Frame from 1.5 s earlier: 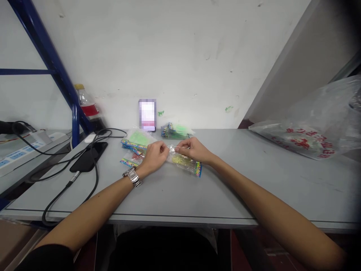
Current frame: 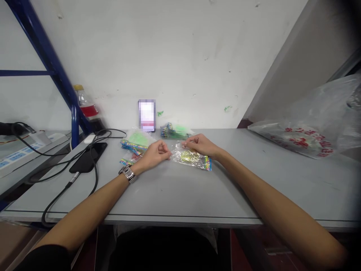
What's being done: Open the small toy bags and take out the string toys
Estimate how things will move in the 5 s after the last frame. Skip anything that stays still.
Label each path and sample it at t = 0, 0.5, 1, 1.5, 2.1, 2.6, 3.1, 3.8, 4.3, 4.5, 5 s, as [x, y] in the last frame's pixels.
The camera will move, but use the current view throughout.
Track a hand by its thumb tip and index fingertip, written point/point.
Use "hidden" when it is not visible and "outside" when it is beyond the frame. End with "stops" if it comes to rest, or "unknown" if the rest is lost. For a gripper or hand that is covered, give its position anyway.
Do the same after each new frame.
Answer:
clear plastic toy bag with colorful header: [191, 158] [190, 158] [189, 157] [181, 152] [183, 152] [196, 153] hidden hidden hidden hidden hidden
yellow stretchy string toy: [188, 158] [186, 158] [177, 156] [163, 144] [163, 142] [176, 154] [174, 155] [172, 156] [169, 155] [169, 155] [172, 158]
left hand: [172, 154]/[166, 151] [176, 151]/[175, 155] [170, 148]/[167, 152] [158, 140]/[157, 142] [160, 140]/[158, 142] [174, 157]/[170, 161] [173, 154]/[169, 160] [161, 149]/[161, 154] [160, 155]/[159, 156] [160, 156]/[159, 157] [159, 157]/[163, 156]
right hand: [179, 144]/[185, 150] [180, 139]/[183, 150] [179, 141]/[186, 152] [184, 145]/[184, 143] [183, 152]/[193, 158] [187, 142]/[197, 152] [177, 152]/[182, 160] [178, 156]/[185, 165] [179, 157]/[188, 164] [180, 157]/[188, 164] [180, 161]/[181, 159]

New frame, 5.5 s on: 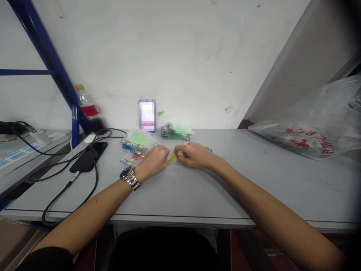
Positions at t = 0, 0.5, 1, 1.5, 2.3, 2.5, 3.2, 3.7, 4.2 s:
yellow stretchy string toy: [173, 157] [183, 141] [186, 144] [181, 152] [182, 149] [181, 145] [183, 146] [176, 153] [181, 143]
left hand: [160, 156]/[167, 160] [167, 158]/[168, 160] [172, 151]/[172, 153] [180, 155]/[179, 153] [171, 145]/[171, 148] [167, 144]/[165, 147] [164, 147]/[159, 150] [173, 151]/[171, 157] [179, 149]/[183, 156]
right hand: [181, 156]/[178, 159] [188, 139]/[186, 140] [189, 139]/[189, 144] [183, 147]/[186, 152] [182, 143]/[192, 149] [184, 138]/[189, 144] [189, 133]/[199, 139] [184, 137]/[191, 140] [181, 145]/[186, 143]

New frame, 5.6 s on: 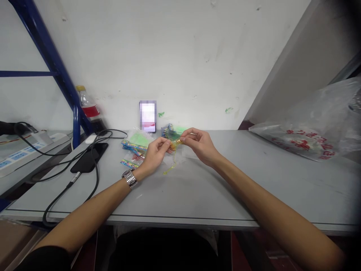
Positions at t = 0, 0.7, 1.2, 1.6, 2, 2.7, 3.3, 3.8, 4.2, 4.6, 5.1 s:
yellow stretchy string toy: [174, 146] [177, 151] [176, 150] [174, 145] [174, 141] [180, 143] [179, 154] [178, 151] [180, 147] [180, 148] [180, 150]
left hand: [174, 140]/[172, 145] [178, 149]/[173, 147] [177, 146]/[174, 149] [173, 140]/[169, 142] [172, 139]/[170, 140] [174, 141]/[170, 144] [179, 148]/[177, 151] [177, 145]/[173, 149] [175, 144]/[173, 148] [174, 144]/[173, 147] [178, 145]/[176, 148]
right hand: [179, 139]/[182, 138] [180, 143]/[180, 136] [177, 142]/[179, 132] [172, 149]/[179, 150] [171, 146]/[173, 147] [181, 141]/[187, 142] [179, 150]/[182, 155] [182, 147]/[182, 149] [183, 141]/[183, 144] [182, 145]/[182, 147] [182, 146]/[183, 151]

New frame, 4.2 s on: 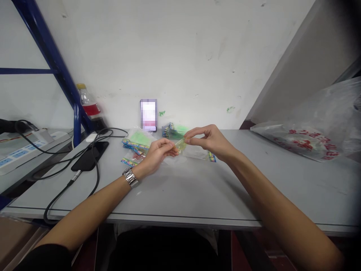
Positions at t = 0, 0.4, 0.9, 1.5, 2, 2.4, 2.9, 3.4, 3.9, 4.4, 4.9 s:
yellow stretchy string toy: [181, 146] [181, 147] [181, 149] [186, 151] [190, 146] [193, 141] [191, 142] [178, 152] [172, 158] [175, 158] [177, 158]
left hand: [176, 143]/[174, 147] [176, 143]/[174, 146] [179, 144]/[177, 147] [173, 156]/[172, 160] [170, 156]/[174, 160] [163, 158]/[170, 160] [171, 158]/[173, 157] [175, 164]/[174, 142] [175, 164]/[173, 140] [175, 165]/[174, 141] [175, 165]/[175, 143]
right hand: [184, 140]/[184, 143] [184, 144]/[183, 146] [184, 145]/[184, 150] [191, 147]/[190, 152] [192, 141]/[196, 148] [196, 137]/[198, 143] [195, 139]/[197, 144] [180, 147]/[186, 152] [175, 154]/[182, 158] [181, 157]/[185, 160] [183, 156]/[185, 158]

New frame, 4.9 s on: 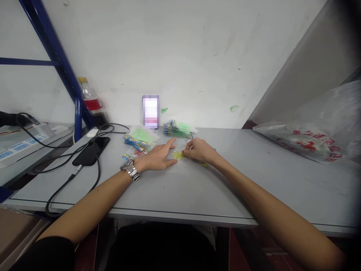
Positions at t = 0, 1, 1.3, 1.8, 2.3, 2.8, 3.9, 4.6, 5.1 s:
yellow stretchy string toy: [179, 155] [173, 155] [177, 156] [177, 156] [179, 156] [178, 155] [178, 145] [190, 136] [180, 150]
left hand: [177, 162]/[178, 140] [177, 162]/[175, 136] [178, 163]/[175, 137] [178, 163]/[177, 140] [177, 154]/[179, 150] [181, 158]/[179, 150] [179, 164]/[174, 139] [176, 152]/[174, 137] [179, 162]/[176, 137]
right hand: [186, 153]/[188, 156] [176, 151]/[182, 155] [182, 155]/[188, 156] [184, 155]/[186, 157] [184, 155]/[186, 156] [185, 155]/[187, 157] [182, 141]/[188, 144] [194, 129]/[200, 133] [178, 144]/[183, 148]

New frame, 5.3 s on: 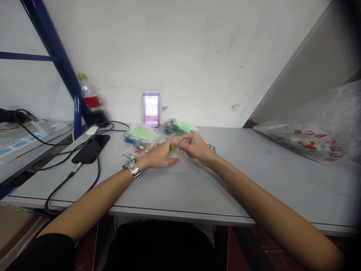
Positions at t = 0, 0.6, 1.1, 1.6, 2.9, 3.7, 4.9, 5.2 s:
yellow stretchy string toy: [172, 149] [177, 154] [178, 154] [180, 154] [179, 152] stops
right hand: [173, 143]/[178, 148] [184, 153]/[188, 155] [185, 153]/[190, 155] [192, 155]/[199, 156] [195, 135]/[188, 133] [180, 144]/[178, 147] [190, 148]/[190, 151] [189, 146]/[188, 147]

